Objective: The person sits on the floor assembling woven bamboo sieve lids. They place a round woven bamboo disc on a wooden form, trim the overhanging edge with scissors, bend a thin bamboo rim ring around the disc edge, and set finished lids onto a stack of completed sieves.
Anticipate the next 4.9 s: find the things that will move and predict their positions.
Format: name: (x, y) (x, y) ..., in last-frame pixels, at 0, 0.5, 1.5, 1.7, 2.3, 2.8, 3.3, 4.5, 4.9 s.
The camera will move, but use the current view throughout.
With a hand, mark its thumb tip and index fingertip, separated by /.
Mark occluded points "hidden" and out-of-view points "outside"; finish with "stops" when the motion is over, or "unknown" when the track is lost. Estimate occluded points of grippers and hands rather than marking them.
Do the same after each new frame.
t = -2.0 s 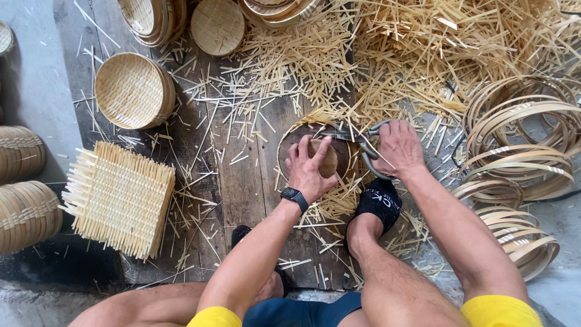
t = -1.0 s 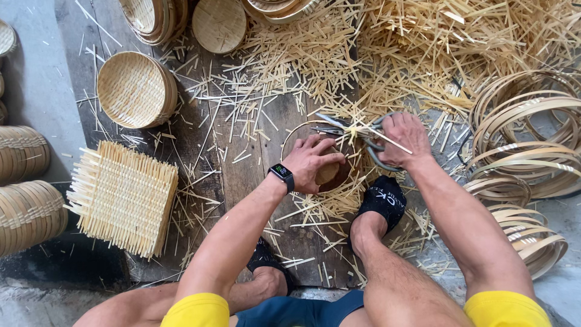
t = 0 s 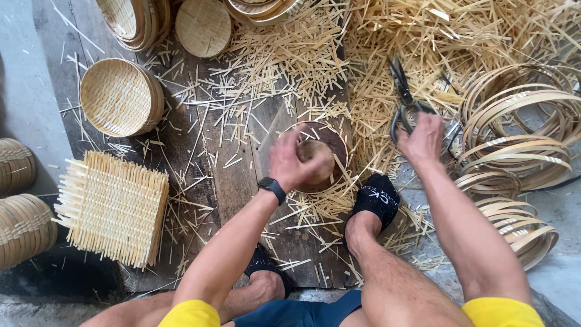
round dark wooden form: (313, 157) (323, 169) (319, 164) (320, 154) (315, 148) (328, 139) (365, 167) (354, 160) (348, 155)
round woven bamboo lid: (311, 156) (324, 164) (322, 165) (322, 158) (314, 152) (321, 136) (279, 140) (116, 95) (115, 95)
left hand: (323, 156)/(301, 126) (329, 129)/(324, 128) (289, 156)/(284, 156) (287, 154)/(291, 158) (293, 163)/(294, 158) (302, 150)/(302, 134) (263, 119)/(250, 113) (171, 132)/(165, 113) (171, 127)/(147, 107)
right hand: (398, 133)/(414, 119) (347, 153)/(351, 149) (351, 160)/(354, 161) (352, 161)/(352, 165) (346, 154)/(355, 147) (327, 161)/(342, 132) (391, 166)/(365, 164) (388, 162)/(378, 168) (374, 160)/(367, 165)

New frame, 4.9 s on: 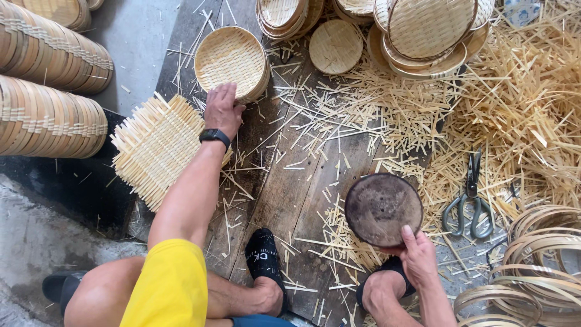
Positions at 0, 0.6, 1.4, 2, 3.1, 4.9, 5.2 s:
round dark wooden form: (383, 210) (364, 182) (354, 183) hidden hidden hidden hidden
square woven bamboo mat: (165, 149) (170, 144) (109, 100) (365, 187) (369, 191) stops
thin bamboo rim ring: hidden hidden hidden hidden hidden (551, 314) outside
left hand: (241, 107)/(233, 81) (201, 184)/(181, 144) (111, 128)/(105, 115) (342, 230)/(365, 215) (360, 235)/(396, 231) (490, 324)/(519, 315) (467, 280)/(473, 269)
right hand: (406, 226)/(395, 228) (379, 219)/(370, 226) (378, 221)/(368, 222) (389, 201)/(394, 193) (515, 281)/(530, 282) unknown

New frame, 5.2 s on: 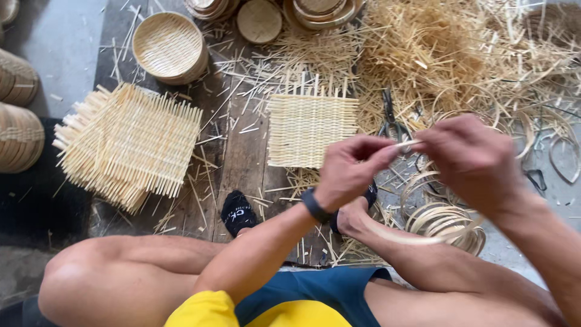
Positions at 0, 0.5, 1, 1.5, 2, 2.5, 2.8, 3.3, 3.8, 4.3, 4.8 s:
thin bamboo rim ring: (422, 192) (359, 199) (329, 142) (319, 148) (308, 143) (307, 141) (308, 143) (310, 144) (315, 146) (311, 150) (309, 155)
left hand: (392, 147)/(395, 143) (310, 112)/(316, 152) (282, 89)/(288, 101) (285, 100)/(284, 114) (276, 137)/(273, 133) (275, 135)/(271, 131) (277, 137)/(273, 134) (278, 138)/(275, 136) (315, 118)/(315, 110) (314, 117)/(313, 116) (311, 119)/(303, 125)
right hand: (413, 148)/(418, 137) (329, 153)/(328, 147) (388, 101)/(366, 114) (363, 121)/(354, 127) (340, 140)/(341, 131) (339, 137)/(341, 133) (341, 140)/(341, 137) (341, 139)/(342, 136) (301, 184)/(298, 139) (309, 149)/(311, 128) (320, 122)/(317, 129)

